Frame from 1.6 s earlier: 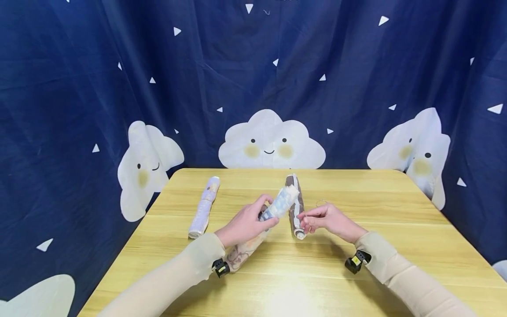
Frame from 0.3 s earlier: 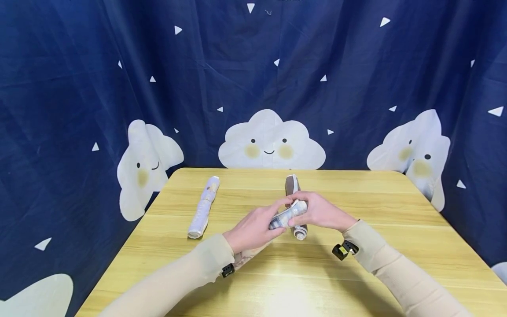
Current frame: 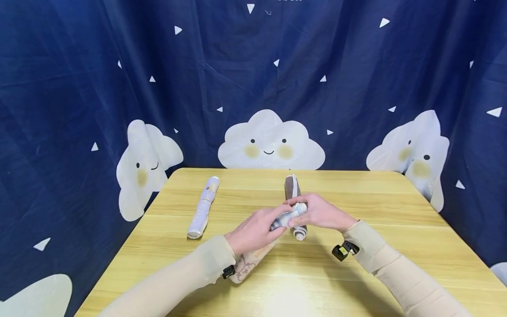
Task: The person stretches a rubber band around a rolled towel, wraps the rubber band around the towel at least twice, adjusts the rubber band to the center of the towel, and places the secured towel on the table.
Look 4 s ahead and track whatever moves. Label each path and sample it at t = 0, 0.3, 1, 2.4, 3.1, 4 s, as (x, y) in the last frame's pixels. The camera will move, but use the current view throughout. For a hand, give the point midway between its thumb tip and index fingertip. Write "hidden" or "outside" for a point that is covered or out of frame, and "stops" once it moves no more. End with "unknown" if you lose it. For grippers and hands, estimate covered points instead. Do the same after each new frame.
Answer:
rolled cream towel with colorful print: (269, 236) (271, 236) (273, 237) (267, 230) (263, 230) (265, 223)
thin rubber band: (288, 215) (289, 215) (288, 215) (276, 199) (278, 203) (288, 205)
left hand: (289, 219) (288, 217) (287, 222) (266, 202) (274, 212) (283, 210)
right hand: (284, 215) (285, 214) (287, 217) (292, 180) (275, 194) (288, 197)

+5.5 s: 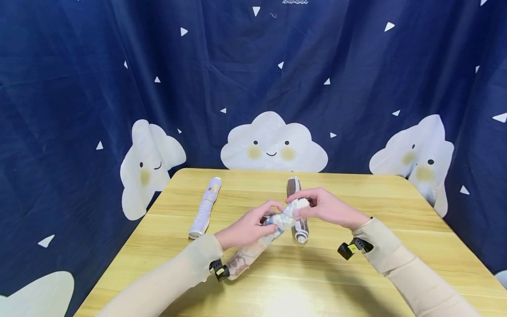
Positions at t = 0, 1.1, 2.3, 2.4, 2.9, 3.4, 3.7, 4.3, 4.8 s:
right hand: (289, 208) (290, 201) (289, 198) (289, 199) (287, 200) (289, 196) (289, 197) (290, 197) (288, 201)

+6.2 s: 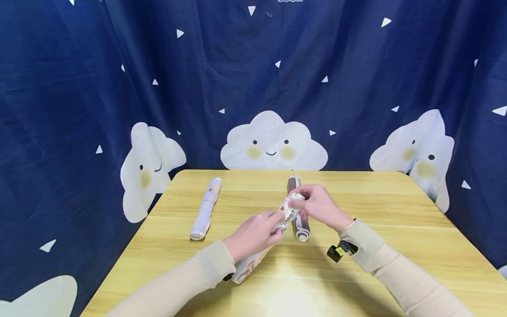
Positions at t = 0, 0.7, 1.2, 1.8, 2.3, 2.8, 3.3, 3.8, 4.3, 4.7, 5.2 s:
rolled cream towel with colorful print: (270, 234) (277, 228) (277, 236) (282, 231) (280, 235) (279, 228) (281, 226) (280, 229) (283, 231) (279, 230) (279, 224)
left hand: (278, 229) (288, 220) (286, 233) (282, 238) (280, 229) (284, 224) (287, 217) (287, 226) (284, 238) (284, 229) (282, 225)
right hand: (287, 202) (295, 196) (294, 200) (303, 195) (295, 192) (293, 193) (295, 194) (292, 196) (299, 195) (299, 192) (295, 195)

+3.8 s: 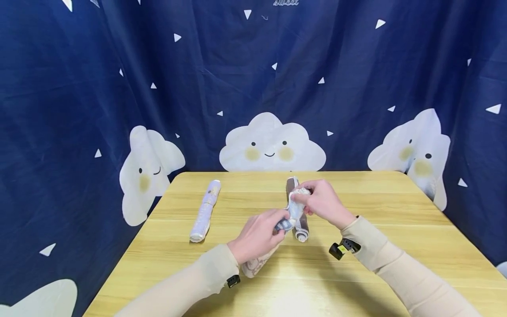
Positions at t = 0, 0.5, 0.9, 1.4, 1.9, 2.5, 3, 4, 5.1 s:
left hand: (285, 227) (283, 238) (282, 229) (280, 225) (286, 223) (280, 234) (280, 231) (282, 225) (277, 233)

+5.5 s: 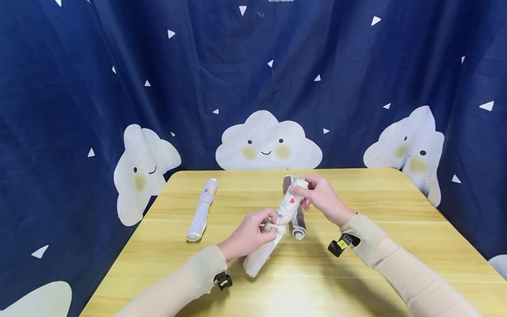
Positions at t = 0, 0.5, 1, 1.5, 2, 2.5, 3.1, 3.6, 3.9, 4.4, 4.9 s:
left hand: (272, 230) (279, 228) (281, 221) (278, 226) (276, 232) (273, 229) (280, 226) (277, 224) (274, 224) (280, 223) (274, 223)

